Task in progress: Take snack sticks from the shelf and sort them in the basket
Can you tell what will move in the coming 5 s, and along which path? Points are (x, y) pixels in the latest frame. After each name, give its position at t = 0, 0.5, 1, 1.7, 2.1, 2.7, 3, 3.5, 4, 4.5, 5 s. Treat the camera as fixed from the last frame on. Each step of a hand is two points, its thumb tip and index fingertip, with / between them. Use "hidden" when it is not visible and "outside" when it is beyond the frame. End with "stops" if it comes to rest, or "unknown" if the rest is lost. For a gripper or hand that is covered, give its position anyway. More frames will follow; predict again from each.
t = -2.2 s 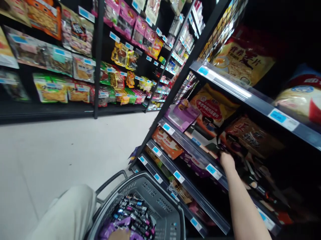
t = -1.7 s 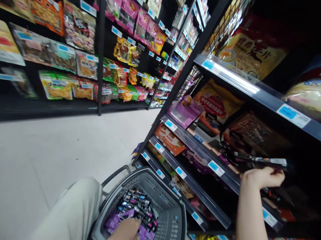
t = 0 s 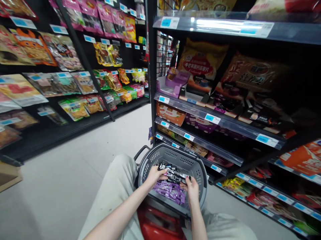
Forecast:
bunch of black snack sticks: (175, 175) (175, 178) (173, 177) (176, 181) (174, 181) (174, 184) (175, 181) (168, 193) (173, 187) (171, 191) (174, 194)
left hand: (168, 170)/(167, 168) (166, 175)/(169, 170) (164, 168)/(166, 167) (167, 180)/(168, 178) (167, 186)/(171, 176) (170, 184)/(173, 182) (172, 179)/(171, 182) (172, 192)/(173, 192) (175, 188)/(175, 187) (176, 192)/(168, 190) (178, 190)/(174, 191)
right hand: (186, 177)/(186, 176) (187, 186)/(185, 178) (187, 180)/(184, 181) (184, 186)/(183, 180) (182, 184)/(182, 186) (179, 184)/(178, 186) (181, 181)/(179, 184) (176, 185)/(176, 185) (182, 178)/(181, 177) (183, 179)/(180, 175) (179, 178)/(177, 178)

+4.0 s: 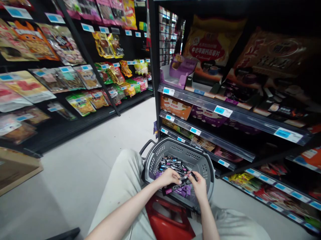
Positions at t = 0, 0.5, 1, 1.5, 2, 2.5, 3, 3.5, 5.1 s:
bunch of black snack sticks: (180, 183) (178, 187) (181, 190) (175, 172) (183, 169) (183, 179) (183, 184) (184, 173) hidden
left hand: (182, 184)/(182, 182) (183, 188)/(175, 186) (186, 187)/(181, 186) (174, 162)/(174, 163) (173, 163)/(172, 163) (178, 186)/(177, 182) (182, 191)/(178, 188) (175, 175)/(176, 168) (166, 174)/(170, 171)
right hand: (189, 174)/(188, 173) (190, 176)/(187, 171) (186, 174)/(184, 174) (177, 183)/(177, 182) (196, 173)/(196, 172) (197, 177)/(196, 174) (193, 175)/(194, 172) (199, 175)/(201, 177) (242, 105)/(242, 105)

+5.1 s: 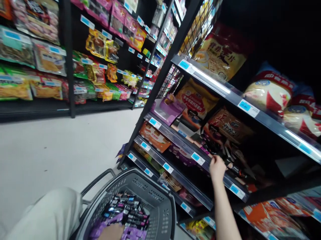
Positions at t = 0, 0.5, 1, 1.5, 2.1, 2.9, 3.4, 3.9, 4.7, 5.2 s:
bunch of black snack sticks: hidden hidden hidden (190, 178) (146, 235) (141, 226) (147, 239) (147, 239) (146, 235) (144, 238)
left hand: outside/(124, 231) (118, 235)/(124, 224) (129, 224)/(129, 230) (137, 205)/(141, 215) (139, 225)/(138, 217) (135, 218)/(138, 200) outside/(143, 230) (137, 238)/(142, 231) (139, 236)/(141, 231) outside/(141, 236)
right hand: (212, 160)/(212, 158) (217, 147)/(216, 147) unknown

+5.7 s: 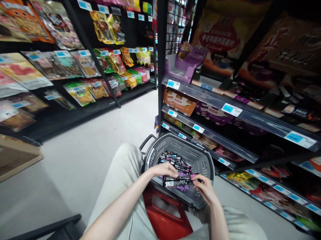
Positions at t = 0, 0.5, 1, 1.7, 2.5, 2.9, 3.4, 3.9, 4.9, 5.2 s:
bunch of black snack sticks: (180, 180) (181, 182) (184, 178) (187, 177) (190, 174) (189, 173) (183, 167) (178, 189) (171, 185) (170, 185)
left hand: (178, 177)/(180, 177) (184, 179)/(182, 187) (184, 176)/(181, 180) (178, 188)/(182, 181) (177, 176)/(179, 171) (176, 179)/(180, 169) (173, 161)/(171, 155) (180, 170)/(183, 170) (181, 165)/(179, 170) (177, 162)/(177, 166)
right hand: (193, 181)/(193, 179) (191, 178)/(194, 181) (195, 175)/(200, 171) (197, 174)/(202, 170) (202, 174)/(204, 171) (201, 173)/(204, 173) (194, 176)/(193, 171) (185, 171)/(183, 170) (182, 170)/(180, 170) (172, 176)/(174, 171)

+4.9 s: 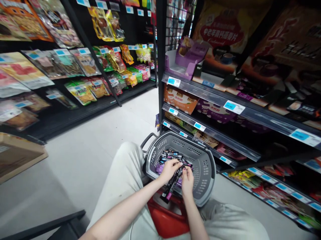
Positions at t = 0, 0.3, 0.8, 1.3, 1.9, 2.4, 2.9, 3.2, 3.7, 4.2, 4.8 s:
bunch of black snack sticks: (172, 183) (171, 183) (166, 167) (188, 170) (188, 166) (186, 164) (186, 165) (186, 166) (189, 168) (178, 167) hidden
left hand: (181, 163)/(180, 168) (178, 160)/(178, 165) (163, 146)/(164, 148) (174, 174)/(180, 165) (176, 162)/(176, 160) (178, 164)/(178, 160) (177, 165)/(179, 159) (175, 163)/(177, 158) (169, 168)/(169, 166) (169, 168)/(171, 169) (166, 168)/(169, 165)
right hand: (183, 169)/(181, 169) (173, 174)/(175, 170) (166, 179)/(166, 182) (203, 170)/(201, 172) (202, 170)/(201, 172) (199, 171)/(198, 169) (200, 171)/(200, 170) (201, 171)/(201, 171) (207, 174)/(206, 177) (231, 136)/(229, 135) (238, 90)/(238, 87)

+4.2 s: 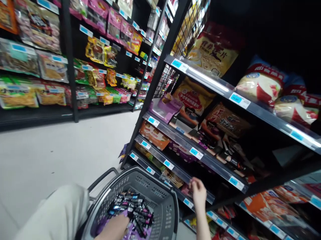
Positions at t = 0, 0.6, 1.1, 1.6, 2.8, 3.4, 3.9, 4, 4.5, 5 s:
bunch of black snack sticks: hidden hidden hidden (203, 174) (153, 230) (144, 234) (143, 233) (142, 231) (146, 224) (145, 224)
left hand: (125, 226)/(127, 228) (121, 227)/(126, 221) (123, 230)/(127, 223) (143, 214)/(145, 199) (143, 220)/(144, 218) (137, 219)/(136, 222) (135, 224)/(137, 221) (135, 222)/(137, 219) (139, 215)/(140, 212) (139, 215)/(141, 212)
right hand: (193, 181)/(192, 179) (199, 140)/(199, 138) (202, 142)/(204, 140) (200, 174)/(207, 169) (169, 233)/(167, 222) outside/(153, 239) outside (156, 239)/(150, 236) (161, 232)/(156, 230) (158, 232)/(153, 234)

